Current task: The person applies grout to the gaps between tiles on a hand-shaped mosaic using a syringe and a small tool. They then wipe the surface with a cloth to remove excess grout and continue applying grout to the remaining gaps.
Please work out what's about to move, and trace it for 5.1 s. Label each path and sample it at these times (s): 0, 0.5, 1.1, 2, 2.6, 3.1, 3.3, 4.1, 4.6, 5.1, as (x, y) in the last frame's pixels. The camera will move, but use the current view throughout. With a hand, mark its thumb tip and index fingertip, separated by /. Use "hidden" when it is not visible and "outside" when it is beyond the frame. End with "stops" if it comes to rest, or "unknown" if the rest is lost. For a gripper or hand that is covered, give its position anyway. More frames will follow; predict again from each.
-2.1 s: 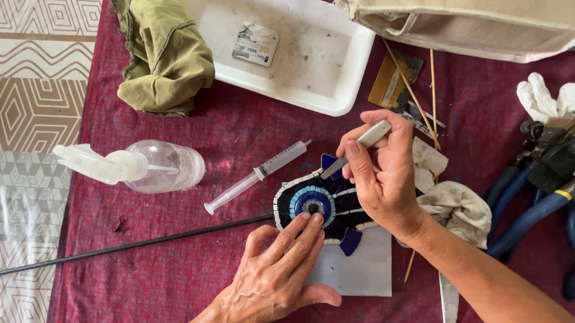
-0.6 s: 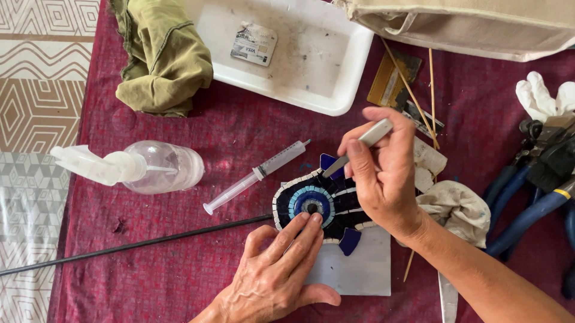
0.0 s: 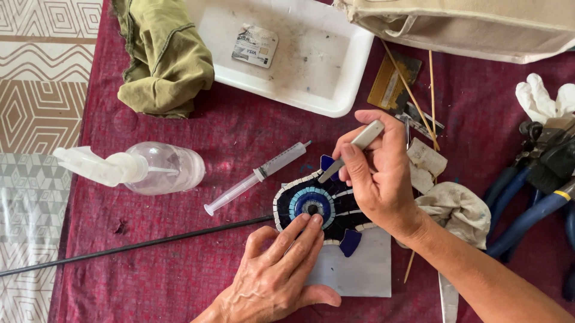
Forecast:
right hand: (347, 146)/(357, 122) (345, 149)/(355, 127) (346, 149)/(355, 131) (343, 151)/(358, 132) stops

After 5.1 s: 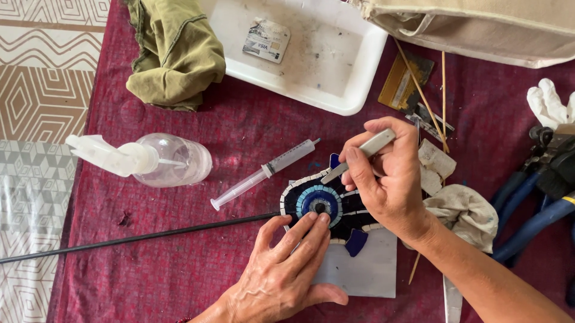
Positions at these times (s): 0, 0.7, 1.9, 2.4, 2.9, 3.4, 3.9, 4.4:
small white-handled blade tool: (359, 156) (358, 157) hidden hidden hidden hidden (430, 163) (420, 158)
crumpled off-white cloth: (464, 216) (464, 216) (464, 216) (464, 216) (464, 216) (464, 216) (464, 216) (441, 230)
left hand: (353, 298)/(327, 234) (354, 298)/(328, 234) (350, 298)/(324, 235) (350, 295)/(325, 236) (349, 295)/(327, 234) (348, 293)/(339, 234) (328, 258)/(329, 234) (275, 234)/(274, 210)
right hand: (352, 151)/(370, 135) (351, 153)/(367, 136) (355, 230)/(362, 226) (343, 226)/(353, 224) (341, 222)/(351, 222) (443, 227)/(422, 215) (455, 189)/(442, 177) (450, 224)/(453, 203)

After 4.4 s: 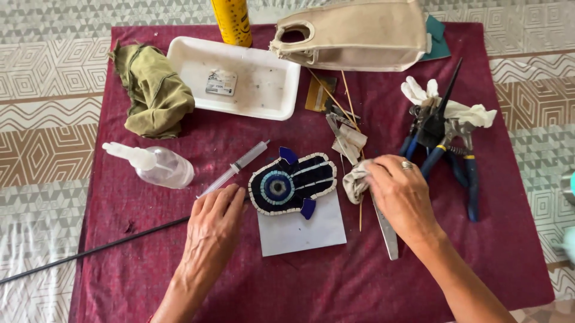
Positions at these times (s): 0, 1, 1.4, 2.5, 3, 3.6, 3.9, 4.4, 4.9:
hand-shaped mosaic on a black rod: (293, 184) (293, 184) (293, 184) (291, 190) (296, 187) (294, 184) (294, 185) (294, 159) (295, 137)
crumpled off-white cloth: (358, 181) (343, 166) (328, 159) (306, 174) (304, 166) (330, 178) (336, 166) (357, 161) (358, 167)
left hand: (245, 207)/(241, 189) (322, 250)/(312, 193) (321, 248)/(311, 192) (239, 200)/(240, 199) (241, 200)/(242, 198) (240, 200)/(242, 197) (246, 201)/(243, 198) (233, 188)/(245, 180) (238, 171)/(245, 167)
right hand: (369, 180)/(364, 163) (343, 163)/(338, 152) (345, 168)/(330, 155) (274, 186)/(259, 184) (309, 176)/(289, 177) (323, 203)/(314, 202) (346, 166)/(334, 157) (367, 153)/(368, 140) (374, 157)/(373, 152)

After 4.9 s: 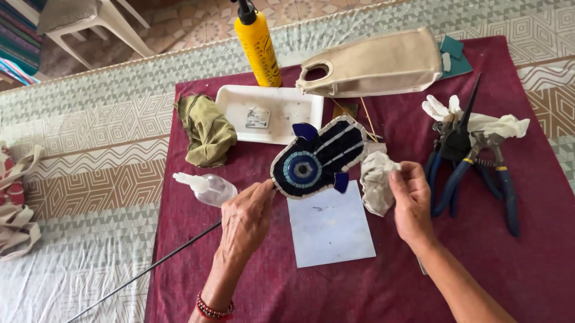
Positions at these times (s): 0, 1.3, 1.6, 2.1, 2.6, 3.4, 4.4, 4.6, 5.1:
hand-shaped mosaic on a black rod: (319, 159) (309, 194) (313, 199) (318, 200) (314, 195) (309, 204) (321, 209) (320, 209) (314, 210)
crumpled off-white cloth: (378, 182) (335, 197) (339, 199) (318, 192) (321, 256) (374, 176) (397, 182) (388, 182) (340, 206)
left hand: (270, 190)/(276, 186) (300, 212)/(282, 170) (308, 204)/(316, 193) (299, 193)/(312, 189) (293, 187)/(305, 185) (302, 217)/(302, 192) (282, 205)/(286, 172) (280, 216)/(276, 184) (308, 246)/(265, 198)
right hand: (393, 172)/(393, 168) (330, 181)/(340, 151) (341, 173)/(339, 161) (301, 224)/(306, 200) (334, 259)/(325, 245) (380, 189)/(370, 180) (367, 196)/(359, 175) (373, 201)/(372, 177) (303, 217)/(295, 215)

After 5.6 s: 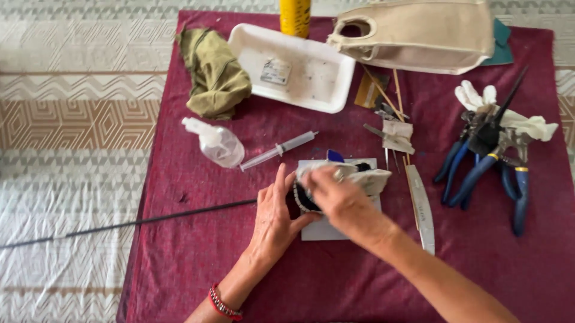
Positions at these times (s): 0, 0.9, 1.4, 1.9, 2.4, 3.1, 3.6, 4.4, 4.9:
small white-handled blade tool: (389, 138) (389, 138) (389, 138) (389, 138) (386, 136) (344, 171) (340, 169) (336, 174) (337, 173)
crumpled off-white cloth: (358, 180) (366, 182) (378, 175) (373, 196) (389, 214) stops
left hand: (318, 219)/(281, 165) (321, 218)/(286, 166) (321, 216)/(287, 166) (321, 216)/(287, 166) (320, 212)/(287, 162) (357, 269)/(339, 229) (365, 270)/(337, 223) stops
right hand: (312, 189)/(311, 189) (366, 199)/(361, 202) (379, 187)/(374, 195) (351, 213)/(345, 217) (391, 147)/(396, 135) (345, 170)/(344, 166) (333, 173)/(341, 146) (331, 182)/(337, 155) (332, 183)/(338, 160)

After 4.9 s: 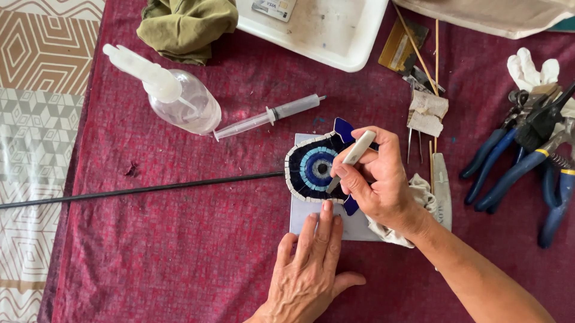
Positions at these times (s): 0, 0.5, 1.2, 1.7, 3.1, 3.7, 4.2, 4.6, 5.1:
right hand: (341, 170)/(354, 140) (341, 169)/(354, 144) (340, 172)/(354, 154) (343, 168)/(360, 149) (344, 168)/(361, 151) (342, 171)/(357, 153) (342, 172)/(358, 158) (344, 170)/(360, 154) (345, 170)/(356, 144)

